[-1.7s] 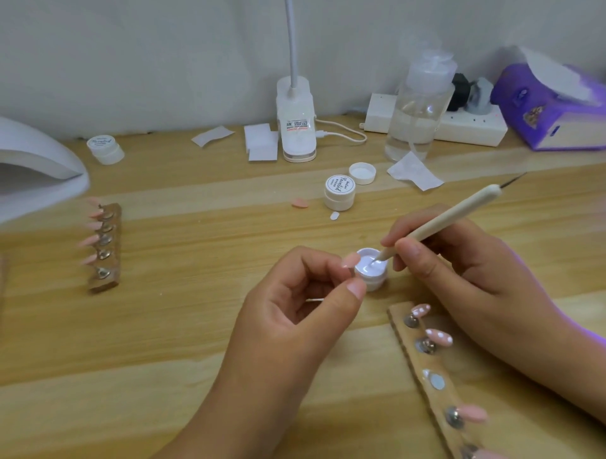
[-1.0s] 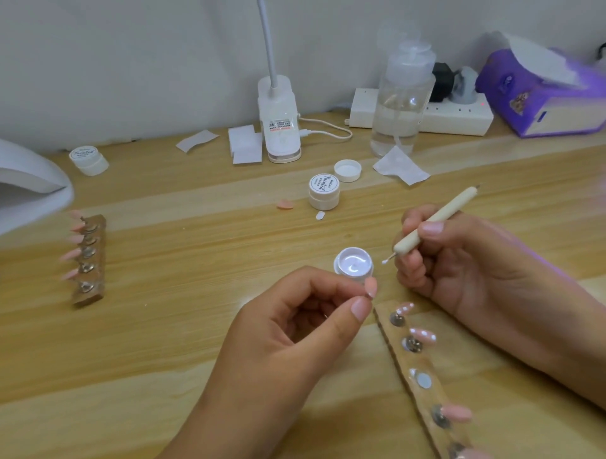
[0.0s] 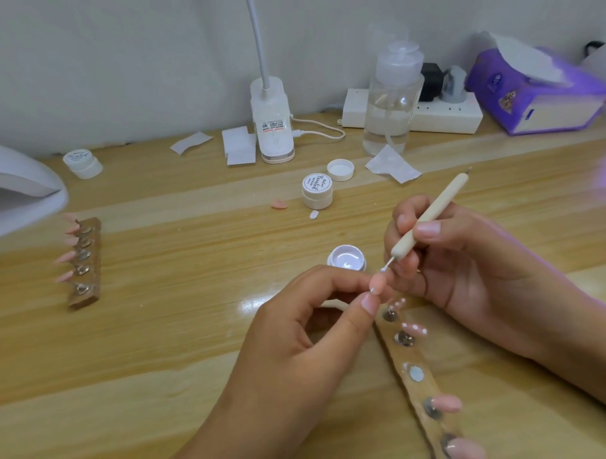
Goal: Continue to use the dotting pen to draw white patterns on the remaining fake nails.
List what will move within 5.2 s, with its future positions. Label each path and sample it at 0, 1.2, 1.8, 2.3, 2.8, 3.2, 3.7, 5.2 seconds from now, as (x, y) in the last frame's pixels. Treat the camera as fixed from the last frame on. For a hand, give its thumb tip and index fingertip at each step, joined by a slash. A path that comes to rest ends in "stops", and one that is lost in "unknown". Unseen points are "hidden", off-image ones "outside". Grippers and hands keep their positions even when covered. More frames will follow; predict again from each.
left hand: (385, 302)/(399, 297) (382, 307)/(395, 297) (380, 309)/(388, 300) (380, 309)/(388, 300) (380, 308)/(389, 299) (380, 311)/(389, 300) (382, 309)/(390, 300) (380, 314)/(388, 304)
right hand: (418, 235)/(410, 232) (414, 248)/(407, 245) (414, 252)/(408, 247) (413, 252)/(406, 248) (413, 253)/(406, 249) (407, 271)/(406, 250) (401, 261)/(405, 248) (400, 260)/(404, 247)

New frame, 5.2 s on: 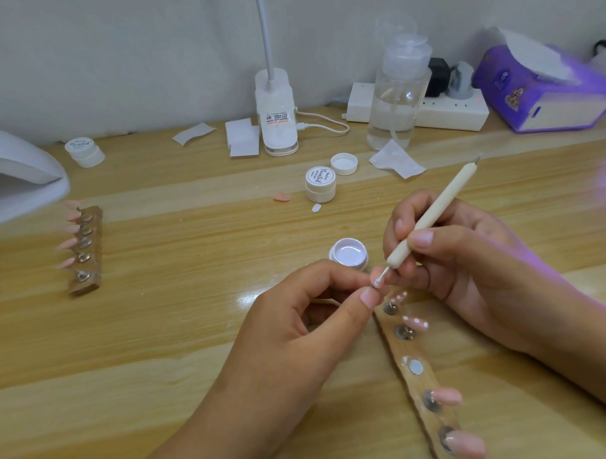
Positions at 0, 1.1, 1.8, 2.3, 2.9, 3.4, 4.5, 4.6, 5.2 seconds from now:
cream dotting pen: (432, 216) (439, 203) (441, 201) (424, 214) (431, 215) (460, 188) (480, 224) (479, 227) (478, 229)
left hand: (382, 305)/(390, 296) (388, 305)/(393, 296) (386, 306)/(397, 294) (388, 308)/(397, 298) (390, 304)/(400, 297) (382, 301)/(394, 285) (384, 304)/(395, 290) (395, 305)/(396, 292) (385, 307)/(393, 293)
right hand: (404, 252)/(408, 239) (418, 222)/(413, 219) (390, 228)/(372, 223) (384, 238)/(360, 236) (381, 237)/(361, 230) (409, 230)/(419, 207) (427, 243)/(436, 250) (424, 245)/(436, 255) (420, 246)/(439, 254)

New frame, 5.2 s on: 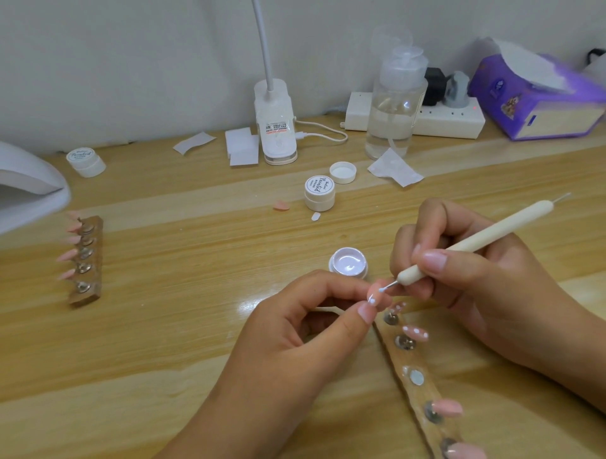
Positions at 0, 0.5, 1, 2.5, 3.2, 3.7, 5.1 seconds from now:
cream dotting pen: (475, 241) (473, 244) (474, 243) (473, 245) (473, 245) (465, 191) (417, 220)
pink fake nail on a metal stand: (375, 295) (374, 296) (374, 295) (375, 296) (375, 295) (377, 297) (342, 270)
left hand: (385, 319)/(393, 304) (380, 316)/(391, 304) (379, 314)/(390, 303) (388, 318)/(391, 305) (387, 316)/(391, 302) (384, 321)/(392, 303) (362, 291)/(364, 277)
right hand: (419, 257)/(437, 266) (413, 256)/(431, 263) (417, 259)/(433, 265) (415, 260)/(431, 265) (415, 261)/(431, 266) (417, 221)/(399, 201) (383, 248)/(373, 255)

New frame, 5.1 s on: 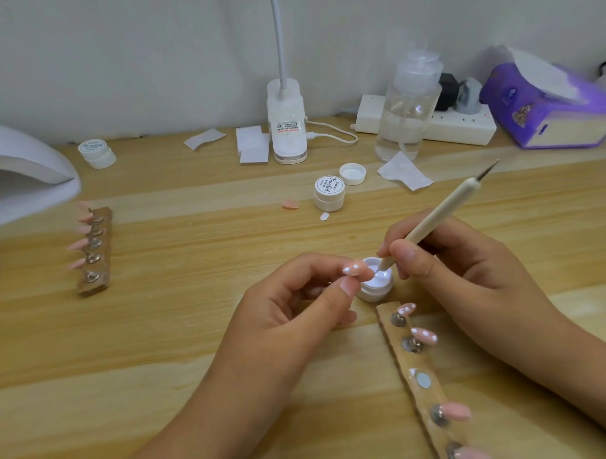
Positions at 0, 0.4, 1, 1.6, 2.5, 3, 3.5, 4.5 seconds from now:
cream dotting pen: (431, 222) (483, 197) (464, 216) (477, 237) (498, 221) (493, 224) (486, 231) (479, 240)
pink fake nail on a metal stand: (354, 269) (362, 275) (378, 302) (381, 308) (381, 318) (379, 313) (377, 305) (380, 307)
left hand: (374, 291)/(376, 277) (374, 299)/(385, 284) (385, 321)/(393, 307) (393, 329)/(396, 318) (387, 327)/(400, 318) (389, 322)/(397, 309) (396, 322)/(396, 307) (397, 326)/(400, 311)
right hand: (396, 249)/(384, 256) (430, 217)/(424, 212) (427, 258)/(422, 244) (428, 261)/(434, 265) (447, 245)/(449, 249) (443, 249)/(444, 253) (436, 254)/(440, 259) (430, 271)/(434, 272)

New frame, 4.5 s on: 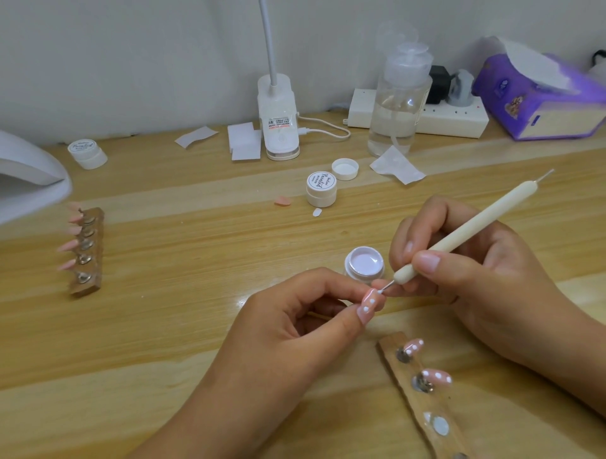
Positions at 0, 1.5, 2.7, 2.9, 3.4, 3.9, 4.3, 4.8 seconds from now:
cream dotting pen: (466, 232) (463, 233) (462, 233) (462, 234) (465, 234) (472, 218) (471, 210) (484, 206)
pink fake nail on a metal stand: (369, 302) (370, 301) (368, 302) (369, 302) (369, 302) (369, 297) (379, 302) (478, 432)
left hand: (386, 320)/(390, 305) (384, 320)/(388, 310) (390, 318)/(389, 308) (387, 318)/(389, 308) (383, 316)/(390, 309) (383, 314)/(390, 307) (387, 327)/(389, 311) (473, 431)/(456, 424)
right hand: (418, 264)/(422, 265) (416, 262)/(420, 263) (417, 262)/(421, 263) (417, 262)/(421, 263) (418, 261)/(419, 263) (430, 238)/(429, 241) (429, 226)/(426, 221) (424, 214)/(429, 211)

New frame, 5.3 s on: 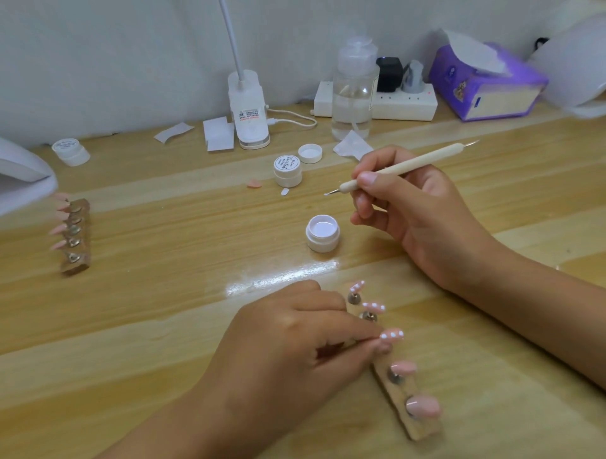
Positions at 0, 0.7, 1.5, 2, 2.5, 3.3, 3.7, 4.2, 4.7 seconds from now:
cream dotting pen: (401, 167) (395, 166) (361, 176) (358, 179) (376, 166) (368, 179) (369, 181) stops
pink fake nail on a metal stand: (391, 335) (395, 319) stops
pink fake nail on a metal stand: (403, 368) (411, 366) (298, 230) (304, 235) (309, 242) (319, 254) (321, 260) stops
left hand: (389, 340)/(393, 333) (410, 363)/(415, 362) (303, 251)/(321, 240) (311, 261)/(322, 244) (319, 265)/(332, 251) (324, 271)/(336, 262) (326, 276)/(339, 264) (331, 272)/(342, 263) (332, 273)/(339, 264)
right hand: (359, 179)/(360, 179) (355, 184)/(338, 178) (329, 203)/(329, 207) (327, 204)/(324, 207) (356, 194)/(347, 188) (347, 205)/(341, 208) (349, 211)/(345, 214) stops

